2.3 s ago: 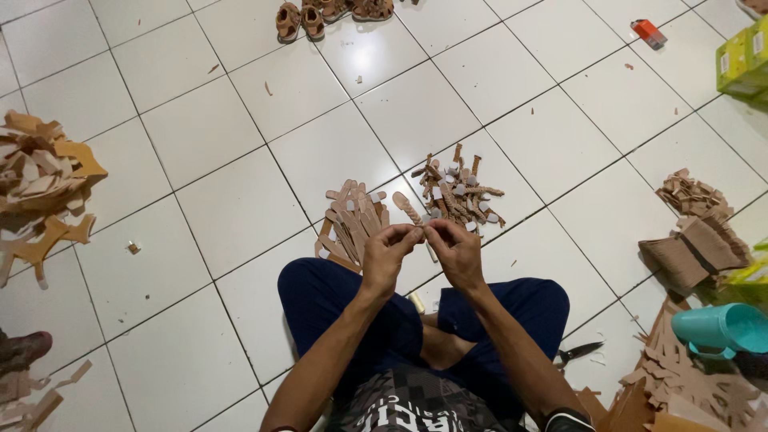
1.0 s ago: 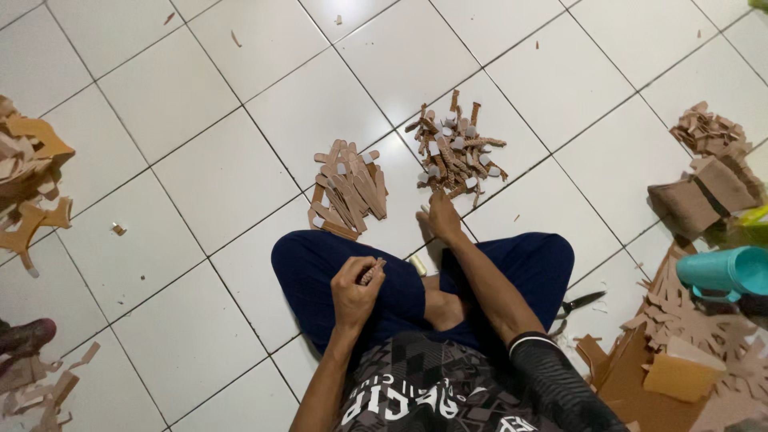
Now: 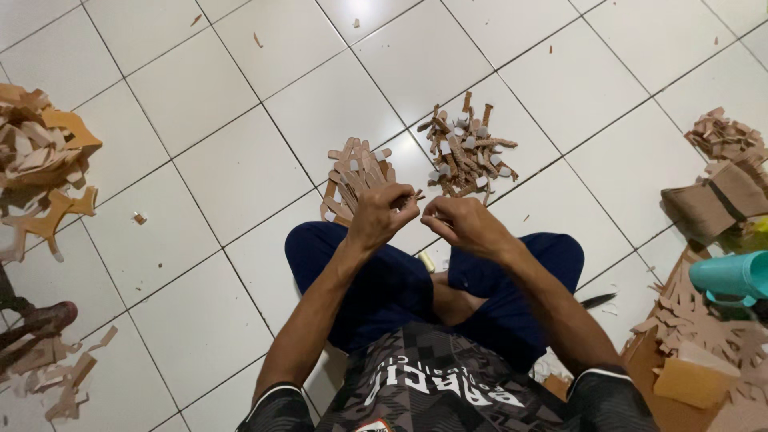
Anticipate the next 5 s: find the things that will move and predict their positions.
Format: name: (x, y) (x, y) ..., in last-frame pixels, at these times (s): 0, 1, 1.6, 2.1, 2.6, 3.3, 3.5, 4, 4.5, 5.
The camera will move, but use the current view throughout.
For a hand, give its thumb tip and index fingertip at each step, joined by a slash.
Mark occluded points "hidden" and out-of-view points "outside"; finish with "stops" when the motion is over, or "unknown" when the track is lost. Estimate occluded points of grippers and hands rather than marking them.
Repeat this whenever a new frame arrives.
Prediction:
braided tan sandal strap: (408, 199) (392, 194) (401, 196) (413, 197) (395, 195) (393, 196) (444, 245) (438, 267) (417, 193) (415, 218)
thin pale thread spool: (436, 216) (434, 213) (435, 215) (451, 201) (435, 212) (441, 214) (446, 187) hidden hidden hidden
left hand: (415, 200)/(416, 195) (402, 194)/(401, 187) (411, 198)/(410, 189) (416, 201)/(421, 192) (405, 191)/(405, 185) (415, 207)/(416, 206) (446, 243)/(448, 239) (437, 271)/(464, 250) (422, 193)/(401, 161) (425, 224)/(428, 180)
right hand: (427, 221)/(428, 215) (414, 216)/(416, 211) (416, 215)/(417, 209) (425, 198)/(421, 190) (414, 211)/(414, 208) (425, 208)/(430, 214) (425, 192)/(436, 203) (432, 171)/(438, 192) (428, 202)/(425, 193) (420, 220)/(418, 207)

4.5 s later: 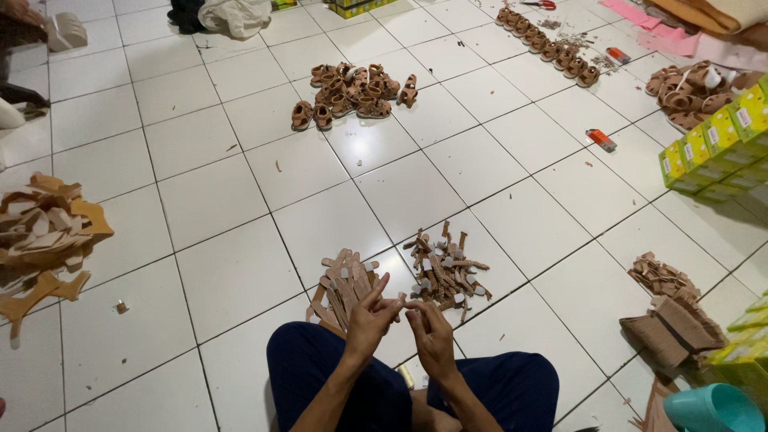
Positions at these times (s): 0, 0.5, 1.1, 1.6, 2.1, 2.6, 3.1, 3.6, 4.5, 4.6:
braided tan sandal strap: (398, 302) (395, 327) (385, 285) (392, 294) hidden hidden hidden hidden hidden hidden
thin pale thread spool: hidden hidden (430, 296) (442, 303) (415, 346) (452, 311) (407, 332) (414, 320) stops
left hand: (403, 303)/(386, 273) (404, 334)/(409, 292) (394, 287)/(389, 284) (400, 296)/(398, 285) (363, 286)/(363, 278) (388, 307)/(378, 293) (371, 287)/(354, 255) (368, 272)/(357, 271) (400, 282)/(397, 272) (406, 284)/(404, 272)
right hand: (409, 311)/(406, 303) (400, 329)/(399, 316) (427, 303)/(419, 294) (426, 299)/(414, 290) (395, 329)/(394, 337) (456, 275)/(447, 278) (388, 321)/(391, 313) (406, 313)/(419, 295) (393, 277)/(394, 276) (402, 275)/(397, 277)

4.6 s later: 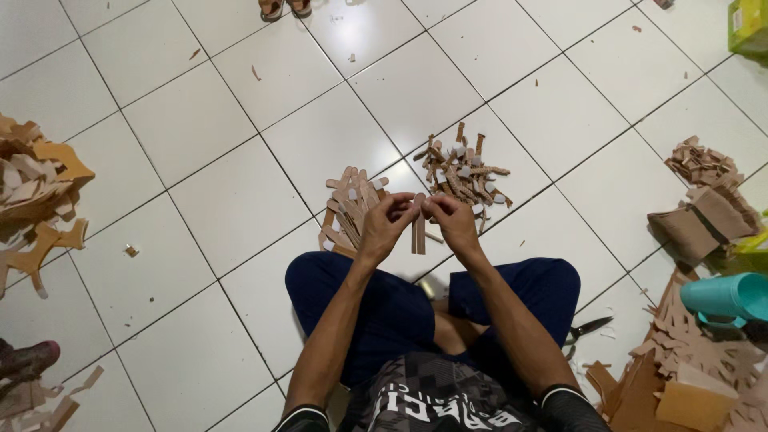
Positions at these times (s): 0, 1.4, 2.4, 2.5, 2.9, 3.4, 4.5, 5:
slit tan sandal strap: (418, 223) (446, 231) (449, 217) (449, 210) (453, 220) (459, 219) (456, 214) (449, 209)
left hand: (423, 203)/(419, 189) (445, 222)/(436, 218) (444, 214)/(446, 210) (444, 211)/(444, 204) (452, 216)/(453, 210) (449, 208)/(454, 211) (449, 214)/(449, 208) (441, 208)/(442, 207)
right hand: (417, 193)/(413, 195) (448, 217)/(445, 220) (453, 209)/(451, 203) (455, 209)/(449, 203) (458, 210)/(454, 206) (460, 207)/(466, 198) (460, 207)/(456, 203) (454, 209)/(450, 202)

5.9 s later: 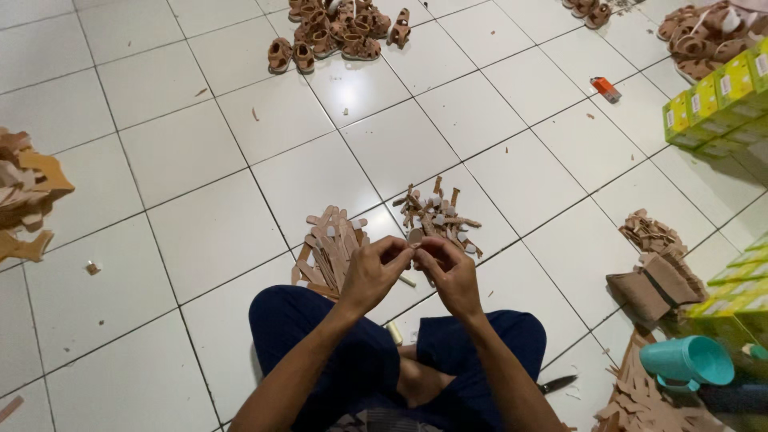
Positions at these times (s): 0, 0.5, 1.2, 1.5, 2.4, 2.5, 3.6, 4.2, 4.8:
slit tan sandal strap: (415, 250) (410, 246) (415, 244) (432, 244) (444, 232) (440, 233) (423, 233) stops
left hand: (410, 251)/(411, 248) (404, 249)/(406, 242) (408, 242)/(409, 244) (426, 249)/(426, 251) (440, 241)/(443, 234) (435, 238)/(438, 232) (416, 234)/(419, 226) (409, 231)/(410, 231) (412, 235)/(412, 233)
right hand: (420, 254)/(418, 242) (412, 250)/(413, 237) (419, 247)/(417, 239) (439, 245)/(429, 243) (451, 236)/(445, 231) (447, 237)/(440, 232) (432, 234)/(427, 222) (421, 237)/(422, 232) (422, 236)/(421, 235)

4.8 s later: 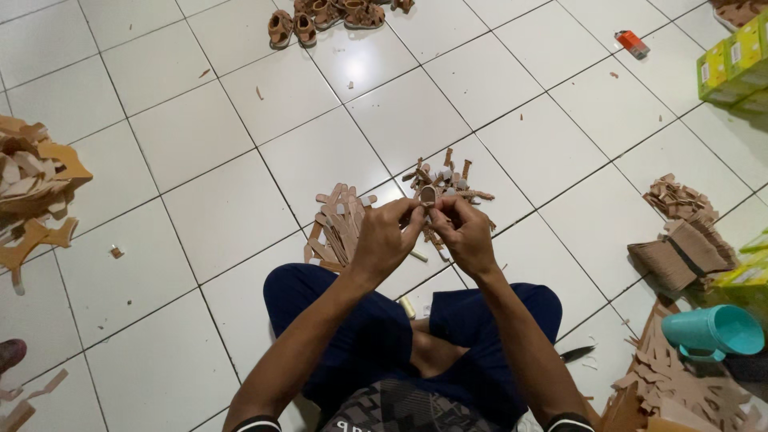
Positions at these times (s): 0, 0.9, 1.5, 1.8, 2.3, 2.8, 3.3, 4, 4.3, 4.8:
slit tan sandal strap: (427, 209) (430, 214) (428, 212) (429, 225) (439, 227) (424, 205) (420, 208) (435, 210) (434, 204) (429, 200)
left hand: (421, 209)/(421, 207) (424, 219)/(426, 211) (422, 220)/(423, 215) (422, 235)/(423, 231) (434, 232)/(432, 223) (418, 208)/(421, 206) (416, 213)/(416, 210) (429, 216)/(431, 212) (431, 212)/(430, 210) (426, 204)/(428, 204)
right hand: (432, 210)/(431, 209) (434, 214)/(430, 213) (429, 226)/(426, 211) (433, 238)/(432, 227) (442, 225)/(440, 219) (429, 212)/(427, 208) (426, 215)/(421, 214) (439, 211)/(432, 211) (442, 206)/(437, 203) (435, 209)/(429, 202)

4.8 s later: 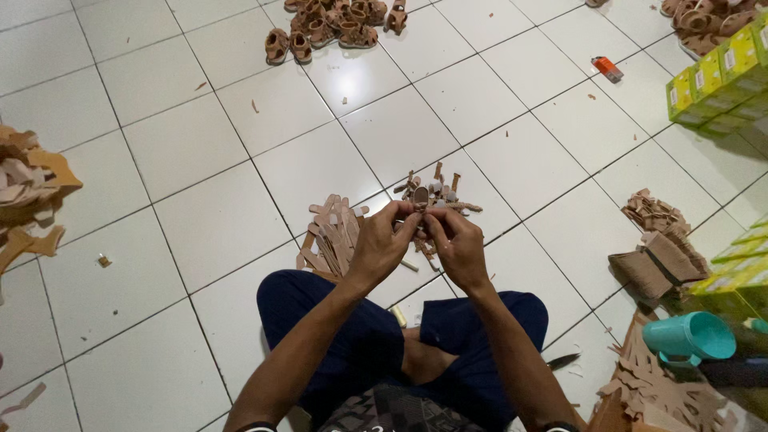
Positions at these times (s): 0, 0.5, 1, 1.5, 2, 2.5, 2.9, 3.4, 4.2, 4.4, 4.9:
slit tan sandal strap: (420, 210) (422, 212) (427, 213) (429, 211) (430, 212) (420, 212) (421, 217) (415, 207) (406, 208) (393, 206) (388, 198)
left hand: (417, 214)/(419, 213) (416, 215)/(418, 215) (423, 215)/(416, 215) (423, 221)/(415, 217) (423, 221)/(424, 214) (417, 221)/(416, 219) (417, 223)/(412, 217) (413, 215)/(417, 218) (402, 217)/(405, 215) (389, 212)/(392, 213) (386, 203)/(386, 205)
right hand: (426, 218)/(421, 212) (429, 218)/(429, 215) (432, 223)/(431, 218) (433, 220)/(428, 217) (436, 218)/(432, 216) (426, 218)/(424, 216) (426, 225)/(425, 223) (426, 214)/(421, 210) (410, 207)/(406, 203) (399, 218)/(395, 213) (393, 209)/(391, 207)

